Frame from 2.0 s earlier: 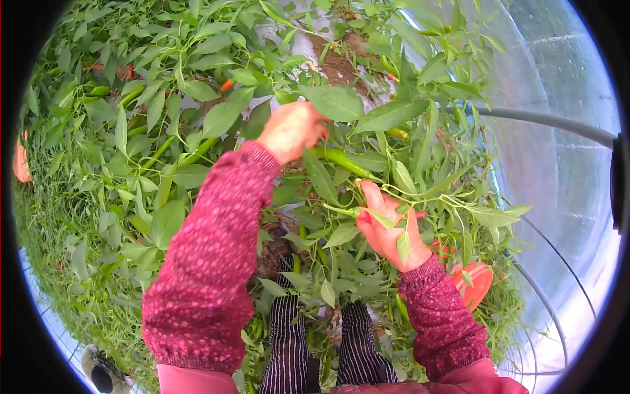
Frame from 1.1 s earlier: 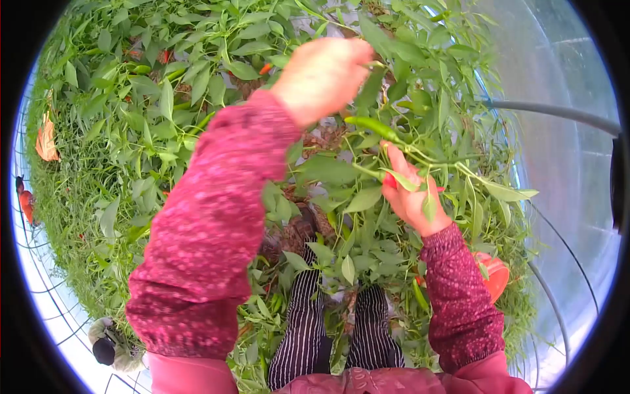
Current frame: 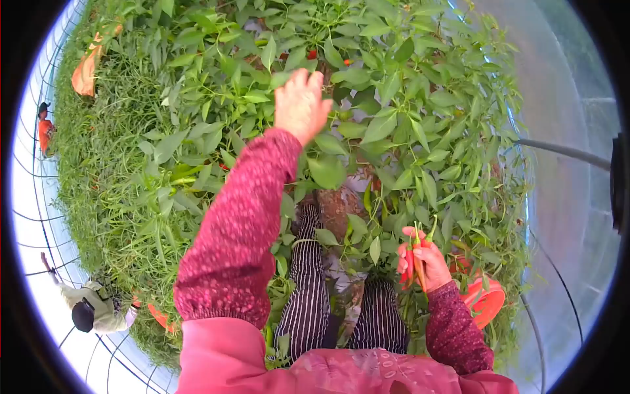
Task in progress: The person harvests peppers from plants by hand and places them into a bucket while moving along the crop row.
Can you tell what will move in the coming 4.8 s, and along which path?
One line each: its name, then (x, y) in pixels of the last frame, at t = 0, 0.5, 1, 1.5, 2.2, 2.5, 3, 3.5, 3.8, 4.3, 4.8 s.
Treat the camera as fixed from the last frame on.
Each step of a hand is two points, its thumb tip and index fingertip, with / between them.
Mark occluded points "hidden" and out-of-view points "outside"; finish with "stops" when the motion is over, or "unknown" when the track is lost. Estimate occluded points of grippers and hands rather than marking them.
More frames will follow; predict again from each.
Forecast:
bunch of red and orange peppers: (413, 262) (327, 173) (292, 182) (293, 183) (290, 176) (278, 161) (252, 134) (278, 161) (277, 169) (290, 151) (285, 154)
long red chili pepper: hidden hidden (205, 156) (204, 162) (211, 163) (211, 166) (204, 179) (259, 157) (271, 163) (286, 145) (283, 148)
left hand: (325, 103)/(316, 76) (273, 174)/(271, 171) (294, 224)/(295, 203) (197, 170)/(202, 168) (212, 174)/(213, 170) (213, 176)/(214, 169) (197, 188)/(202, 175) (258, 176)/(253, 169) (270, 187)/(263, 170) (219, 191)/(223, 192) (241, 202)/(241, 200)
right hand: (417, 250)/(406, 230) (315, 162)/(317, 148) (279, 187)/(284, 178) (278, 188)/(283, 175) (276, 182)/(279, 169) (267, 165)/(273, 154) (240, 138)/(245, 124) (268, 154)/(271, 150) (269, 162)/(274, 157) (293, 149)/(285, 143) (290, 149)/(281, 150)

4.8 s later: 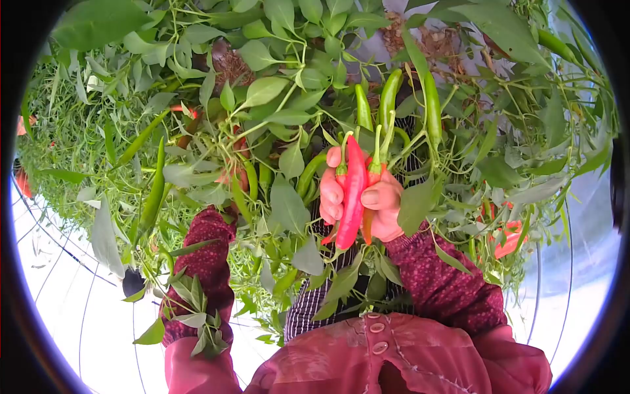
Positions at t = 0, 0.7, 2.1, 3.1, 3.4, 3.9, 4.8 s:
bunch of red and orange peppers: (354, 193) (330, 194) (327, 195) (316, 173) (322, 174) (306, 208) (294, 218)
long red chili pepper: (351, 193) (323, 194) (316, 195) hidden hidden hidden hidden
left hand: (249, 168)/(248, 161) (248, 212)/(254, 202) (245, 215)/(244, 206) (309, 198)/(275, 149) (328, 218)/(283, 163) (287, 171)/(282, 155) (253, 167)/(259, 180)
right hand: (372, 199)/(331, 158) (341, 198)/(307, 163) (326, 196)/(301, 164) (307, 201)/(296, 133) (311, 194)/(300, 143) (302, 223)/(300, 205) (303, 243)/(281, 213)

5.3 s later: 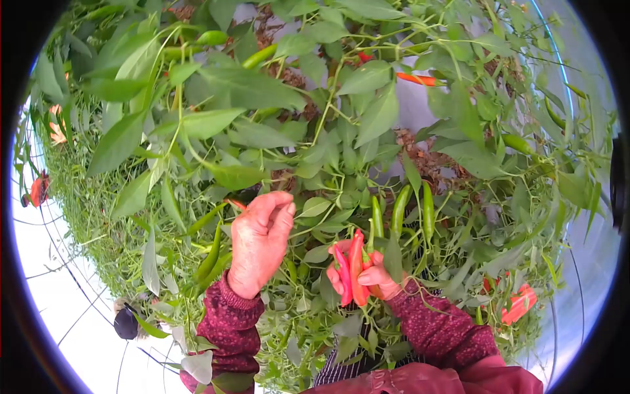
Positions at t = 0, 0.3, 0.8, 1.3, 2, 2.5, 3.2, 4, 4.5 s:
bunch of red and orange peppers: (354, 270) (341, 255) (350, 253) (346, 250) (339, 254) (351, 259) (345, 261) (339, 262) hidden
small bunch of red peppers: hidden hidden hidden hidden (346, 188) (388, 110) (376, 104) (415, 148) (400, 123)
left hand: (293, 209)/(292, 204) (353, 142)/(356, 130) (308, 75)/(301, 65) (289, 64)/(294, 65) (367, 138)/(363, 118) (373, 67)/(362, 55) (370, 61)/(372, 63) (420, 107)/(417, 100) (451, 101)/(443, 98)
right hand: (361, 281)/(331, 250) (350, 259)/(324, 236) (355, 261)/(322, 232) (350, 254)/(320, 229) (349, 269)/(317, 248) (335, 267)/(314, 245) (339, 256)/(325, 238) (331, 262)/(317, 252) (333, 268)/(327, 248)

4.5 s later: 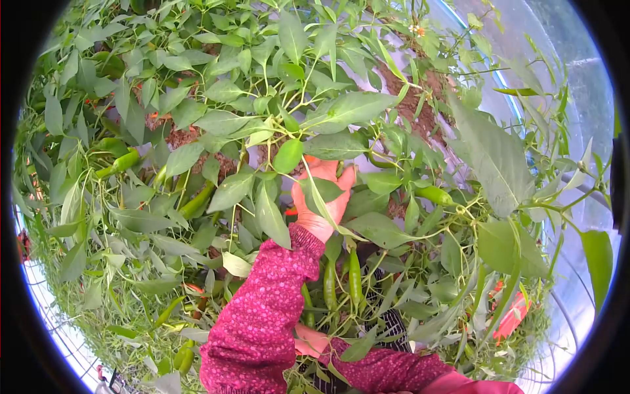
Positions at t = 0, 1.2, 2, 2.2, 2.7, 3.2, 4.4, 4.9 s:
bunch of red and orange peppers: hidden outside outside outside (510, 361) (500, 359) (510, 331) hidden
small bunch of red peppers: (293, 211) outside outside outside outside (565, 329) (532, 323) hidden
orange-yellow chili pepper: hidden outside (438, 393) (473, 378) outside (598, 261) hidden hidden
right hand: (281, 339)/(277, 321) outside/(304, 364) outside/(467, 375) outside/(470, 369) (521, 360)/(514, 333) (509, 359)/(503, 336) (512, 342)/(510, 337) (480, 342)/(480, 338)

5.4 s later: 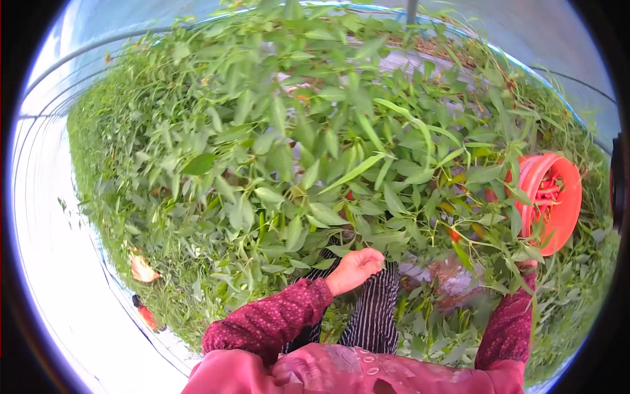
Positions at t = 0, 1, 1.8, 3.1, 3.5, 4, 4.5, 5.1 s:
orange plastic bucket: (543, 202) (361, 270) (157, 301) (115, 263) (89, 204) (96, 113) (150, 103) (135, 133)
left hand: (379, 265)/(382, 261) (283, 283)/(283, 239) (162, 311)/(169, 299) (140, 276)/(149, 264) (111, 229)/(118, 219) (110, 133)/(114, 127) (169, 108)/(177, 107) (150, 195)/(152, 194)
right hand: (533, 243)/(529, 239) outside/(486, 348) (133, 331)/(130, 302) (84, 275)/(84, 240) (66, 177)/(72, 162) (99, 119)/(97, 109) (218, 243)/(223, 233) (185, 231)/(191, 216)

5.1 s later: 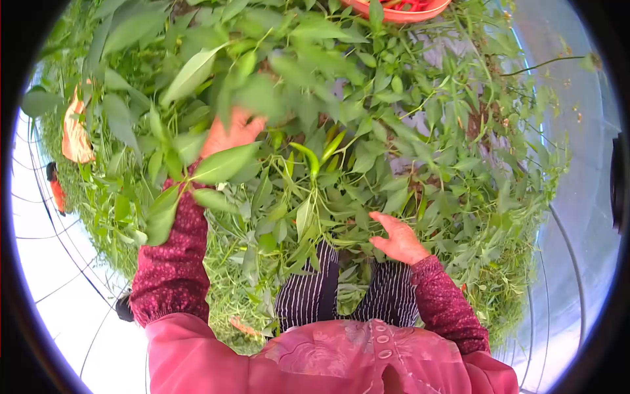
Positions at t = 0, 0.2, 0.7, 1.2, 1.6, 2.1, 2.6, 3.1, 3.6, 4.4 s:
left hand: (264, 118)/(268, 115) (228, 148)/(234, 142) (217, 155)/(217, 149) (214, 123)/(213, 114) (243, 112)/(245, 97) (245, 109)/(245, 92) (222, 124)/(220, 112) (200, 138)/(199, 123) (237, 99)/(237, 87) (248, 114)/(245, 102)
right hand: (373, 241)/(374, 214) (366, 246)/(368, 222) (336, 172)/(334, 148) (271, 206)/(256, 191) (278, 209)/(263, 192) (282, 210)/(266, 194) (285, 214)/(269, 199) (285, 219)/(271, 204) stops

